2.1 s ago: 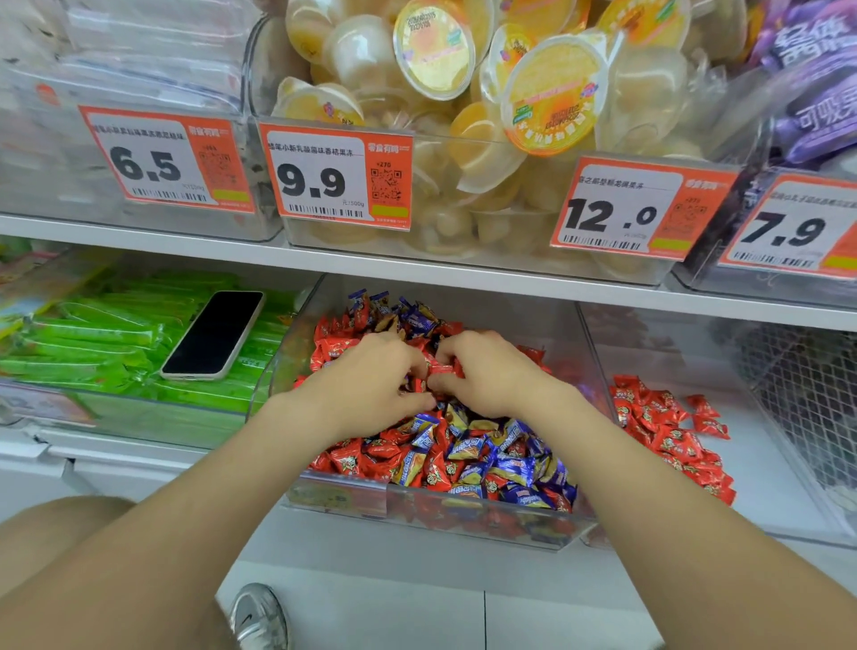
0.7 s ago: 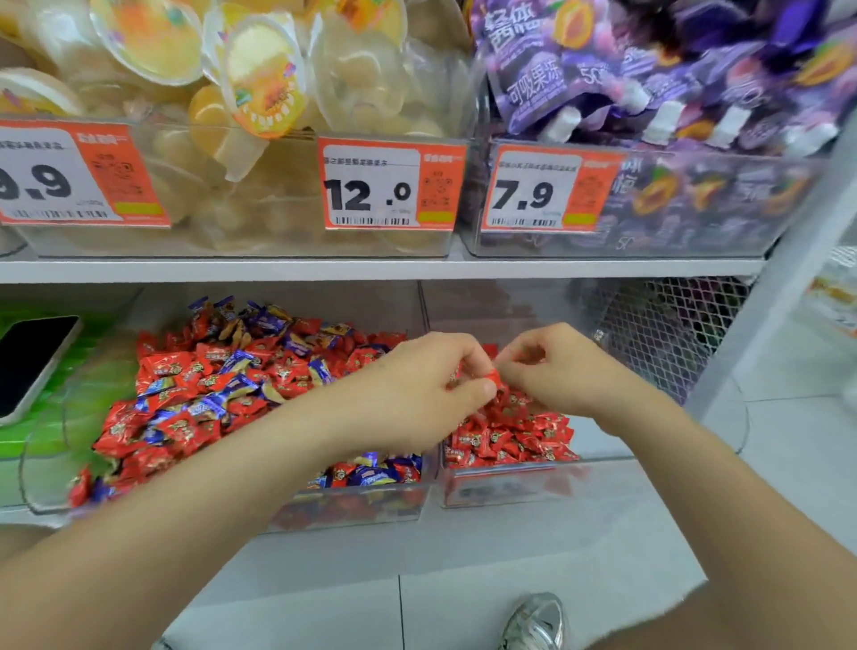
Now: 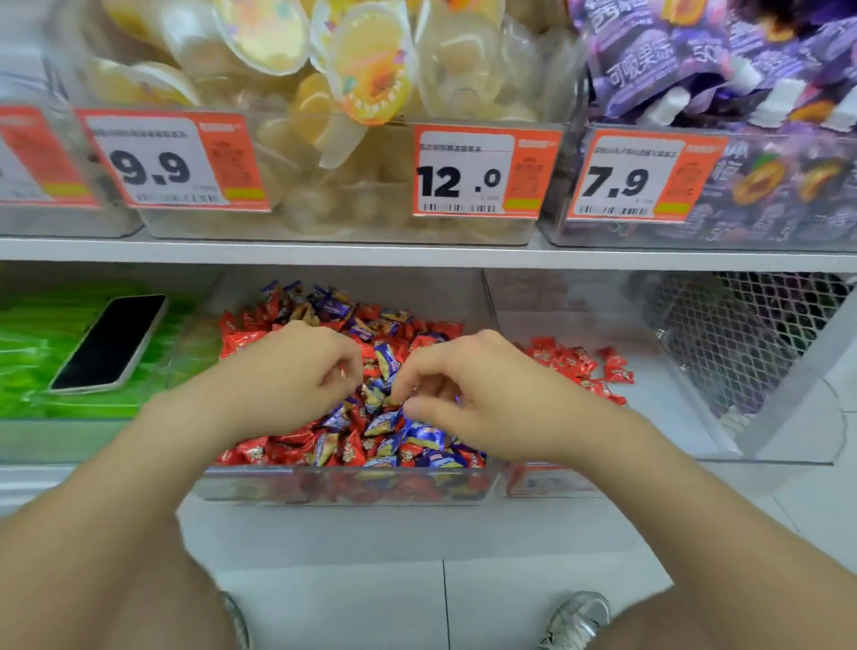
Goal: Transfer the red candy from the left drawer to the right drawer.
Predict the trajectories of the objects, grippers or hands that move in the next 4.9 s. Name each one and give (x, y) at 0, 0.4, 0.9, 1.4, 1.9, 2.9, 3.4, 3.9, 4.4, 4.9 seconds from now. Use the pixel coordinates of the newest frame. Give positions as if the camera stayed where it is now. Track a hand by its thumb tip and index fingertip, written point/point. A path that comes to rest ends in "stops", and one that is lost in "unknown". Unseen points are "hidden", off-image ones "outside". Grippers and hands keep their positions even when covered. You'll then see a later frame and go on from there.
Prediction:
handful of red candies: hidden hidden hidden (369, 372) (310, 427) (352, 378) (402, 322) hidden hidden hidden
handful of red candies: hidden hidden hidden hidden hidden (321, 360) (353, 360) (564, 396) hidden hidden
left hand: (358, 380)/(361, 390) (346, 458)/(354, 407) (307, 388)/(319, 347) (312, 456)/(305, 428) (260, 453)/(276, 403) (336, 363)/(351, 351) (337, 351)/(352, 343) (553, 378)/(583, 376) (443, 369)/(444, 364) (319, 457)/(283, 340)
right hand: (410, 403)/(403, 405) (373, 414)/(375, 387) (333, 456)/(356, 424) (362, 387)/(359, 381) (285, 448)/(279, 420) (348, 357)/(327, 348) (394, 325)/(386, 335) (586, 362)/(560, 338) (506, 354)/(491, 367) (356, 479)/(306, 368)

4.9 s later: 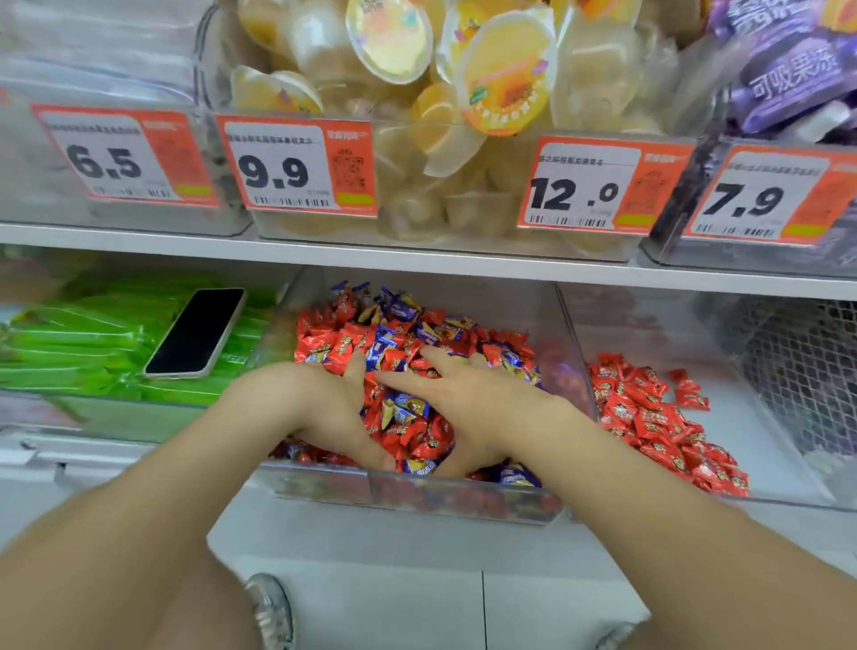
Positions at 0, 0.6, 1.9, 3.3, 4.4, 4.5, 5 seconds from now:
handful of red and blue candies: (406, 422) (438, 348) hidden hidden hidden hidden hidden
handful of red candies: hidden hidden hidden hidden (433, 389) (438, 375) (577, 381)
left hand: (396, 460)/(359, 340) (432, 411)/(424, 311) (394, 404)/(391, 403) (422, 371)/(420, 364) (446, 404)/(425, 385) (452, 385)/(426, 380) (603, 381)/(578, 396)
right hand: (429, 485)/(382, 370) (449, 390)/(439, 330) (452, 372)/(450, 376) (422, 385)/(454, 386) (480, 335)/(517, 379) (475, 326)/(512, 377) (638, 360)/(648, 385)

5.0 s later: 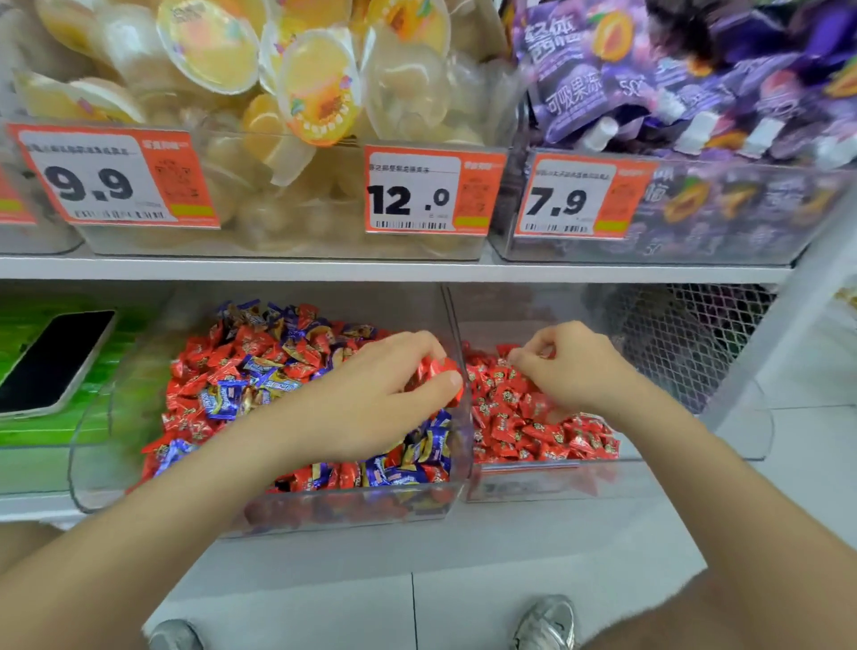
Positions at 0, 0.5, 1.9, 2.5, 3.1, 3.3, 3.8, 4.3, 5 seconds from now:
handful of red candies: (439, 374) (501, 368) hidden hidden hidden hidden hidden hidden hidden
handful of red candies: hidden hidden hidden hidden hidden hidden hidden (254, 363) (452, 378)
handful of red candies: hidden hidden hidden (385, 405) hidden hidden hidden (334, 345) (533, 349)
left hand: (460, 372)/(442, 388) (508, 367)/(531, 353) (316, 369)/(324, 345) (309, 375)/(311, 395) (309, 399)/(333, 374) (323, 431)/(339, 380) (308, 435)/(306, 414) (276, 362)/(271, 370) (461, 391)/(464, 367)
right hand: (511, 350)/(521, 372) (566, 363)/(532, 370) (334, 376)/(333, 365) (382, 409)/(376, 393) (363, 421)/(374, 408) (384, 394)/(392, 391) (331, 403)/(331, 373) (313, 362)/(310, 358) (523, 370)/(507, 351)

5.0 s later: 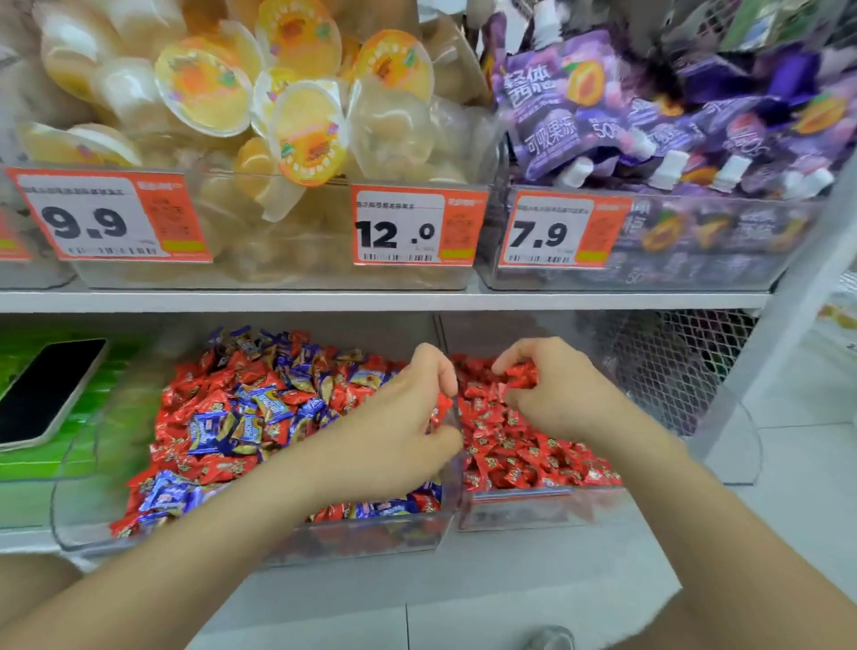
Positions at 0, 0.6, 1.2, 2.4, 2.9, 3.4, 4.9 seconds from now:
handful of red candies: hidden hidden hidden hidden (261, 435) (251, 422) (514, 407)
handful of red candies: hidden hidden hidden hidden (325, 427) (307, 457) (550, 409)
left hand: (449, 420)/(452, 396) (424, 401)/(434, 400) (364, 511)/(337, 466) (287, 510)/(313, 459) (264, 431)/(270, 429) (246, 416)/(250, 422) (521, 433)/(543, 393)
right hand: (513, 396)/(496, 377) (478, 393)/(461, 399) (369, 466)/(377, 422) (317, 515)/(347, 493) (307, 441)/(308, 447) (299, 473)/(322, 446) (574, 383)/(535, 384)

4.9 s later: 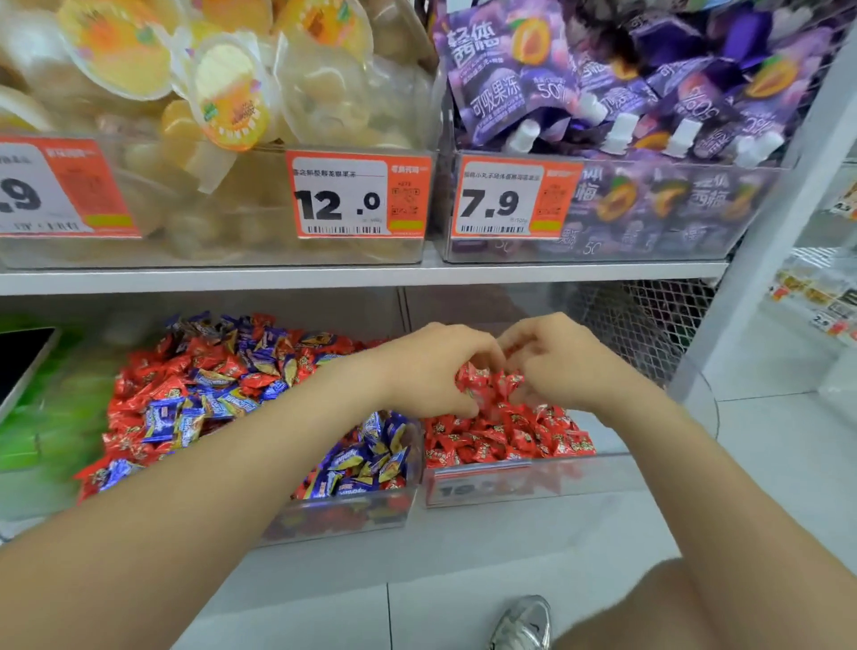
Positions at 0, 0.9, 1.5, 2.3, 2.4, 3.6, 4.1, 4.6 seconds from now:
heap of red candies: hidden (206, 359) (251, 372) hidden hidden hidden hidden hidden
handful of red candies: hidden hidden hidden (231, 417) (228, 392) (223, 387) (230, 384) (341, 373)
handful of red candies: hidden hidden hidden (280, 411) (286, 390) hidden (299, 359) (444, 340)
left hand: (480, 407)/(503, 367) (151, 399)/(145, 351) (223, 392)/(246, 345) (243, 439)/(253, 404) (246, 405)/(234, 397) (217, 394)/(229, 369) (236, 386)/(226, 381) (363, 366)/(356, 369)
right hand: (533, 357)/(495, 359) (235, 380)/(221, 345) (271, 376)/(244, 335) (270, 435)/(291, 407) (273, 406)/(292, 389) (257, 404)/(288, 369) (276, 341)/(304, 366) (437, 335)/(420, 328)

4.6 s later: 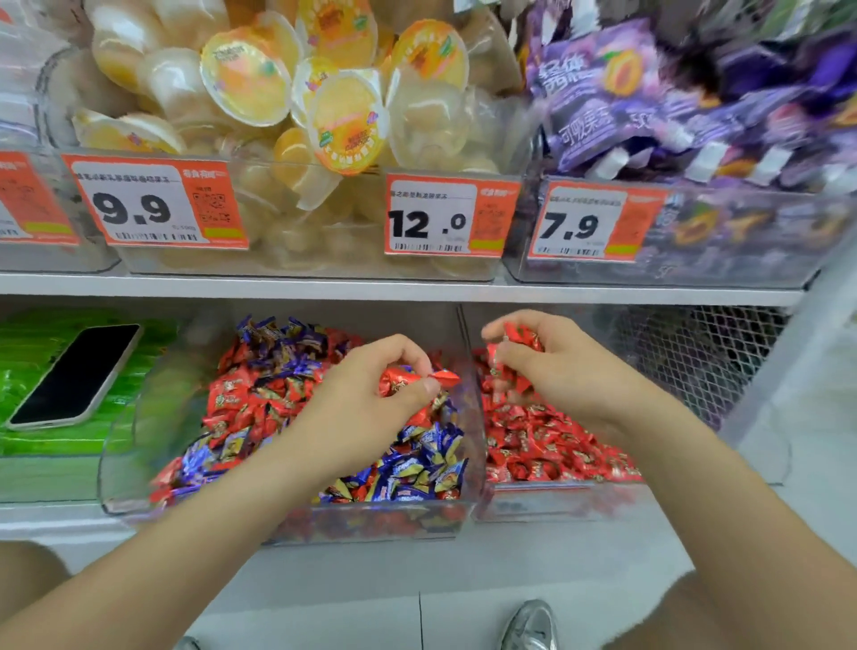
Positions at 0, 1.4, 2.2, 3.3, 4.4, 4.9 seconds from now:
handful of red candies: hidden hidden hidden (314, 392) (355, 361) (342, 343)
handful of red candies: hidden hidden hidden (287, 394) (309, 406) (298, 406)
left hand: (436, 378)/(429, 380) (354, 448)/(348, 410) (351, 411)/(374, 397) (298, 411)/(298, 384) (314, 420)/(293, 400) (304, 420)/(311, 411)
right hand: (504, 350)/(487, 343) (405, 412)/(396, 393) (400, 362)/(387, 380) (298, 409)/(306, 380) (343, 374)/(337, 365) (323, 345)/(359, 369)

